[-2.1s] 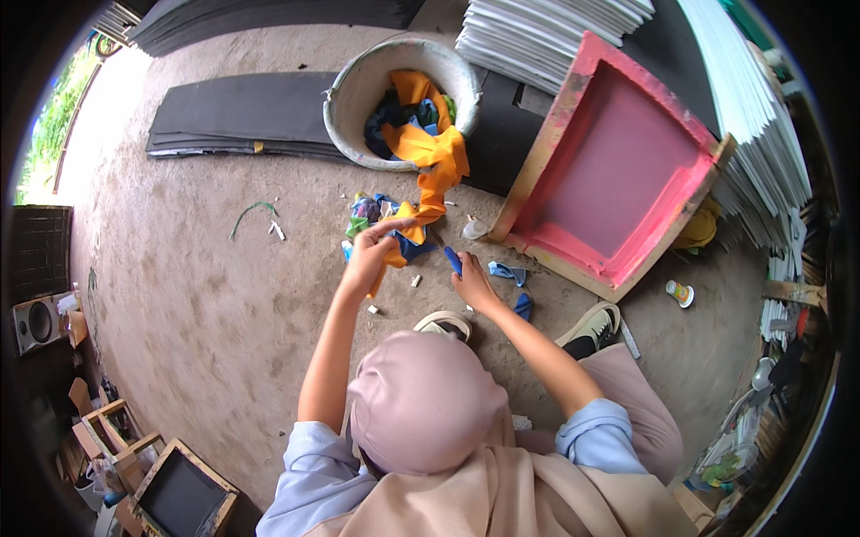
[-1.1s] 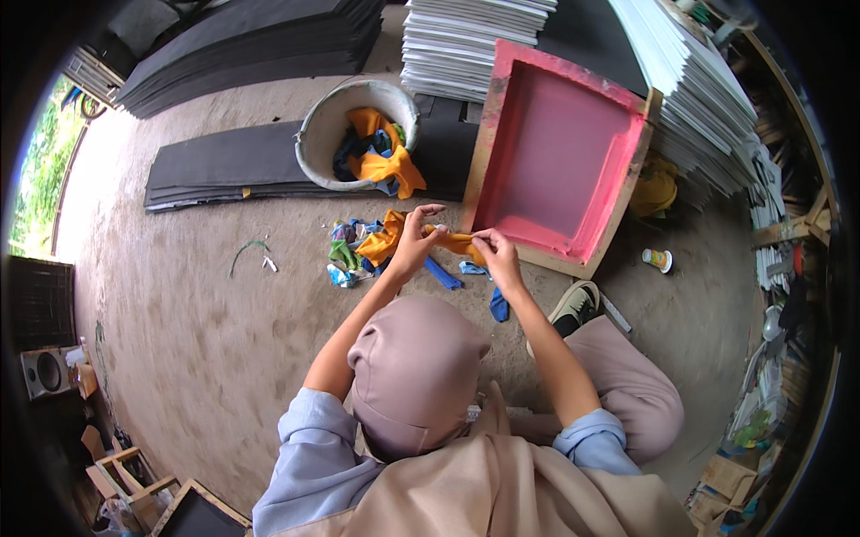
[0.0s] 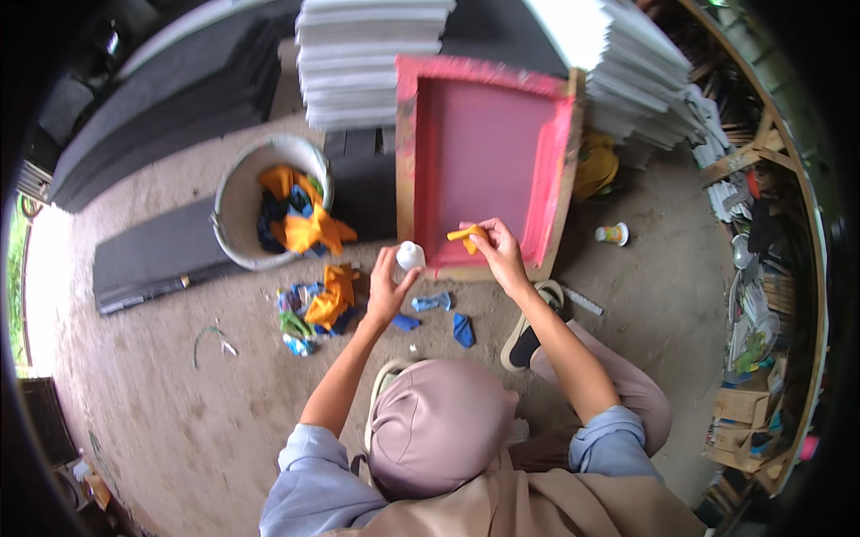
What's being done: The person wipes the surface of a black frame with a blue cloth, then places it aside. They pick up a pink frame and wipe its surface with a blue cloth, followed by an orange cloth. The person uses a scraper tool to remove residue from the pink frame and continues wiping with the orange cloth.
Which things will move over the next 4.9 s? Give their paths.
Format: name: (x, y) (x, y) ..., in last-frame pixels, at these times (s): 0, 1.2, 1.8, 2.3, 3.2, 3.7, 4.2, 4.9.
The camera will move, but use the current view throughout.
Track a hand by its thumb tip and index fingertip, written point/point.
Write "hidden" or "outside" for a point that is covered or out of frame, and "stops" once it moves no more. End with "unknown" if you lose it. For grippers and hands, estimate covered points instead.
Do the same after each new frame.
small orange cloth: (468, 236) (526, 192) (506, 214) (503, 216) (428, 264) (513, 147) (450, 128) (457, 129)
small white plastic bottle: (410, 256) (501, 189) (491, 198) (489, 201) (384, 273) stops
left hand: (420, 268)/(404, 248) (504, 210)/(484, 170) (473, 209)/(467, 189) (472, 214)/(465, 196) (392, 282)/(383, 262) (397, 253)/(385, 229) (405, 240)/(401, 219) (400, 250)/(400, 202)
right hand: (470, 233)/(473, 228) (532, 159)/(521, 161) (515, 189)/(499, 183) (510, 192)/(496, 184) (431, 246)/(422, 245) (516, 146)/(514, 137) (454, 150)/(447, 128) (462, 149)/(458, 127)

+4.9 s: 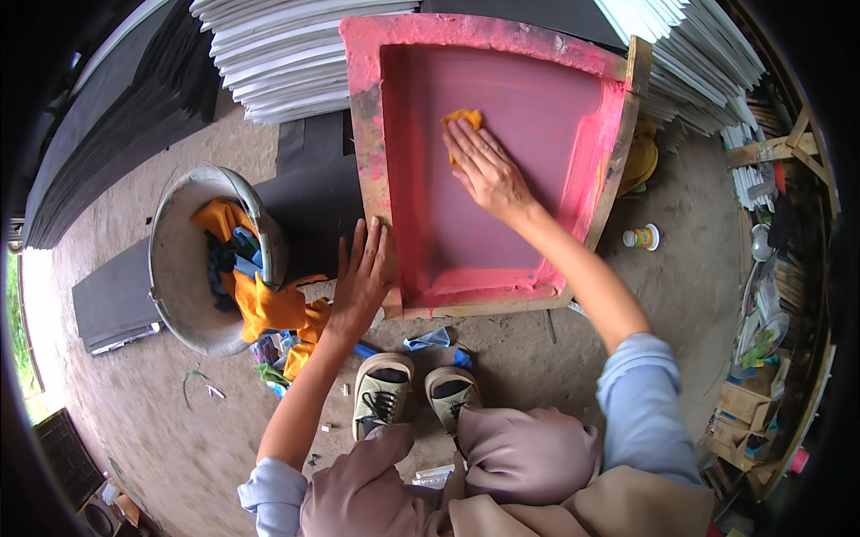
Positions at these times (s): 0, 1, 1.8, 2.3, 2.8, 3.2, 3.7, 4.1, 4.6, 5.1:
small orange cloth: (462, 124) (540, 119) (524, 116) (539, 121) (502, 123) (509, 112) (483, 151) (557, 100) (512, 89) (482, 94)
right hand: (470, 153)/(464, 122) (502, 164)/(499, 135) (495, 161)/(482, 136) (521, 161)/(514, 135) (487, 172)/(473, 151) (507, 152)/(505, 120) (497, 185)/(483, 160) (522, 134)/(525, 104) (482, 132)/(473, 106) (475, 135)/(462, 116)

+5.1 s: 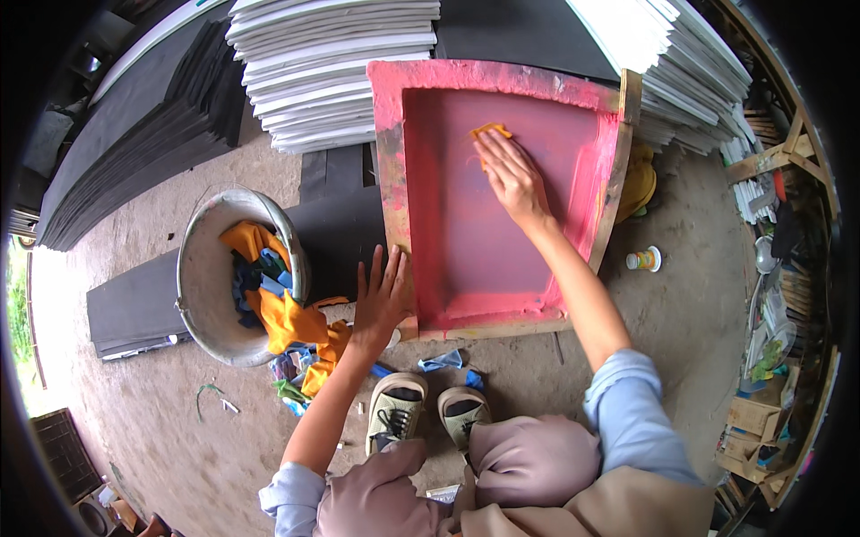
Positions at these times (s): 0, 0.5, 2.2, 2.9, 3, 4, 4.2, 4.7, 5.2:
small orange cloth: (490, 133) (498, 144) (497, 184) (503, 158) (475, 184) (461, 160) (469, 172) (446, 162) (454, 172)
left hand: (413, 316)/(406, 257) (411, 318)/(404, 259) (410, 300)/(406, 257) (408, 297)/(406, 257) (407, 297)/(406, 257) (412, 305)/(408, 257) stops
right hand: (485, 170)/(473, 153) (485, 154)/(482, 153) (499, 186)/(499, 188) (496, 162)/(494, 164) (487, 159)/(488, 163) (477, 158)/(478, 162) (488, 158)/(489, 161) (462, 152)/(461, 154) (475, 153)/(473, 156)

